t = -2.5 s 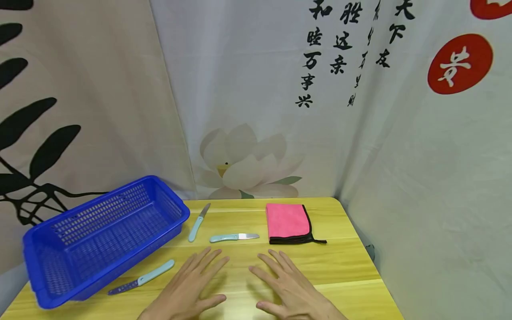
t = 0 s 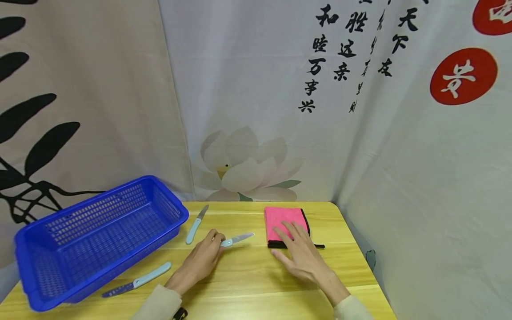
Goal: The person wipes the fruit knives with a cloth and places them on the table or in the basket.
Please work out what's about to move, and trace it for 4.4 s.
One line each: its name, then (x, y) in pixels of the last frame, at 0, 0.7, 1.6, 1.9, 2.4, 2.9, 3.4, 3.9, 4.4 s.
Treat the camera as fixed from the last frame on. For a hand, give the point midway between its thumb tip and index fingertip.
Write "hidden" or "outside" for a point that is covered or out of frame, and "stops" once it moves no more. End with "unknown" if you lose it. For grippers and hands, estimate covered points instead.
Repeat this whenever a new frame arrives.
fruit knife with light blue handle: (229, 243) (215, 251) (210, 255) (210, 254) (211, 255) (215, 252) (221, 255) (218, 264) (227, 255)
pink cloth with black trim: (286, 226) (286, 226) (282, 224) (279, 225) (276, 233) (276, 237) (246, 252) (237, 257) (252, 246)
left hand: (220, 244) (208, 256) (205, 260) (205, 259) (207, 259) (212, 256) (220, 255) (221, 259) (223, 259)
right hand: (268, 238) (270, 221) (267, 220) (265, 221) (266, 227) (265, 231) (237, 251) (229, 259) (243, 245)

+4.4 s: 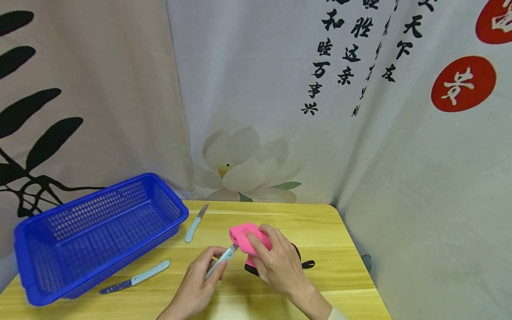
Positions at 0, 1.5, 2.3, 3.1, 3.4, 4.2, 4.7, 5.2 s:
fruit knife with light blue handle: (229, 253) (218, 262) (227, 256) (217, 264) (219, 262) (226, 256) (223, 253) (215, 264)
pink cloth with black trim: (254, 244) (239, 257) (270, 236) (238, 260) (240, 255) (268, 236) (253, 246) (236, 258)
right hand: (245, 244) (233, 258) (262, 235) (232, 261) (233, 257) (259, 234) (244, 248) (231, 260)

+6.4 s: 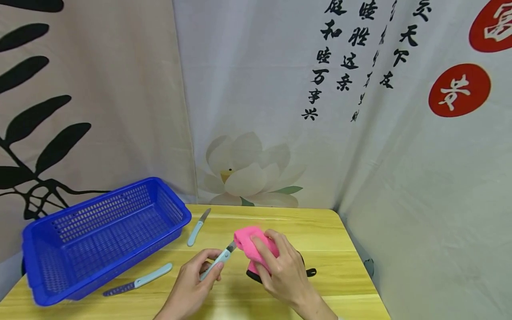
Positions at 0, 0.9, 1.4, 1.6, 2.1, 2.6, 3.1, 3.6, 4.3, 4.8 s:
fruit knife with light blue handle: (225, 255) (225, 256) (217, 253) (215, 252) (212, 256) (215, 255) (215, 255) (212, 255) (212, 258) (217, 258)
pink cloth with black trim: (257, 247) (248, 248) (275, 236) (275, 240) (237, 263) (242, 257) (263, 242) (241, 261) (238, 261) (255, 250)
left hand: (221, 259) (221, 261) (212, 257) (209, 256) (210, 255) (211, 254) (211, 255) stops
right hand: (250, 248) (240, 247) (265, 234) (265, 238) (231, 264) (235, 258) (254, 242) (235, 262) (233, 262) (246, 250)

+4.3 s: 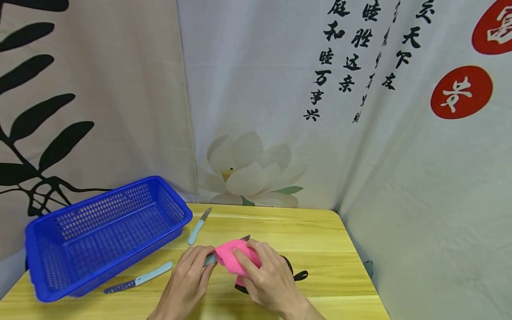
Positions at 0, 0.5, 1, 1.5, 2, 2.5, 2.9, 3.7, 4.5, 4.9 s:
fruit knife with light blue handle: (213, 257) (218, 257) (217, 255) (209, 260) (209, 261) (220, 257) (220, 256) (223, 252) (222, 257) (222, 257)
pink cloth with black trim: (239, 260) (256, 250) (264, 241) (236, 266) (236, 265) (253, 251) (269, 240) (232, 270) (252, 254) (262, 247)
right hand: (234, 262) (247, 249) (258, 242) (230, 267) (230, 266) (245, 254) (260, 240) (228, 271) (245, 256) (254, 247)

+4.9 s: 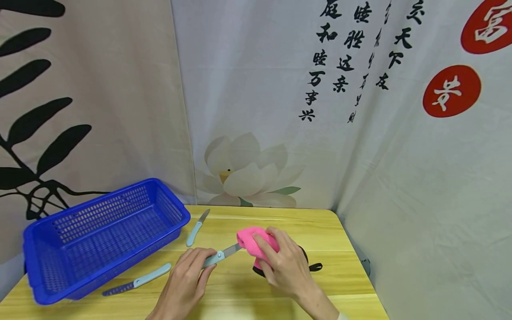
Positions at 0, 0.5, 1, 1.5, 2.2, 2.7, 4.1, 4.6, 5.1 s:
fruit knife with light blue handle: (219, 256) (218, 256) (209, 261) (218, 256) (219, 256) (213, 261) (213, 257) (184, 235) (146, 210)
pink cloth with black trim: (259, 246) (256, 249) (237, 265) (249, 254) (264, 244) (240, 263) (263, 247) (270, 248) (272, 249)
left hand: (211, 258) (210, 258) (210, 259) (211, 257) (212, 259) (214, 258) (206, 260) (176, 236) (137, 215)
right hand: (251, 246) (248, 252) (230, 267) (242, 256) (255, 247) (235, 264) (254, 249) (261, 249) (264, 250)

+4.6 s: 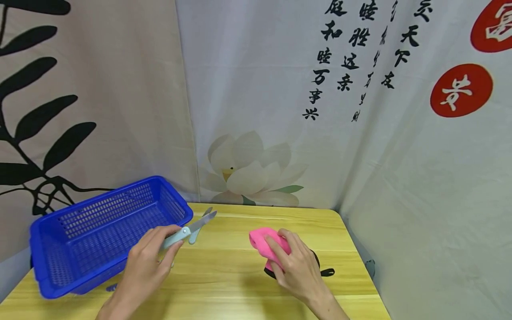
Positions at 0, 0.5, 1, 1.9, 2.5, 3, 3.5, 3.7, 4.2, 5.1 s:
fruit knife with light blue handle: (185, 233) (148, 208) (128, 204) (125, 244) stops
fruit knife with light blue handle: (198, 228) (198, 228) (198, 228) (198, 228) (198, 228) (198, 228) (198, 228) (198, 228) (198, 228) (209, 238)
left hand: (178, 233) (140, 213) (119, 207) (127, 204) (175, 218) (212, 243) (213, 237) (211, 233) (207, 230) (204, 237)

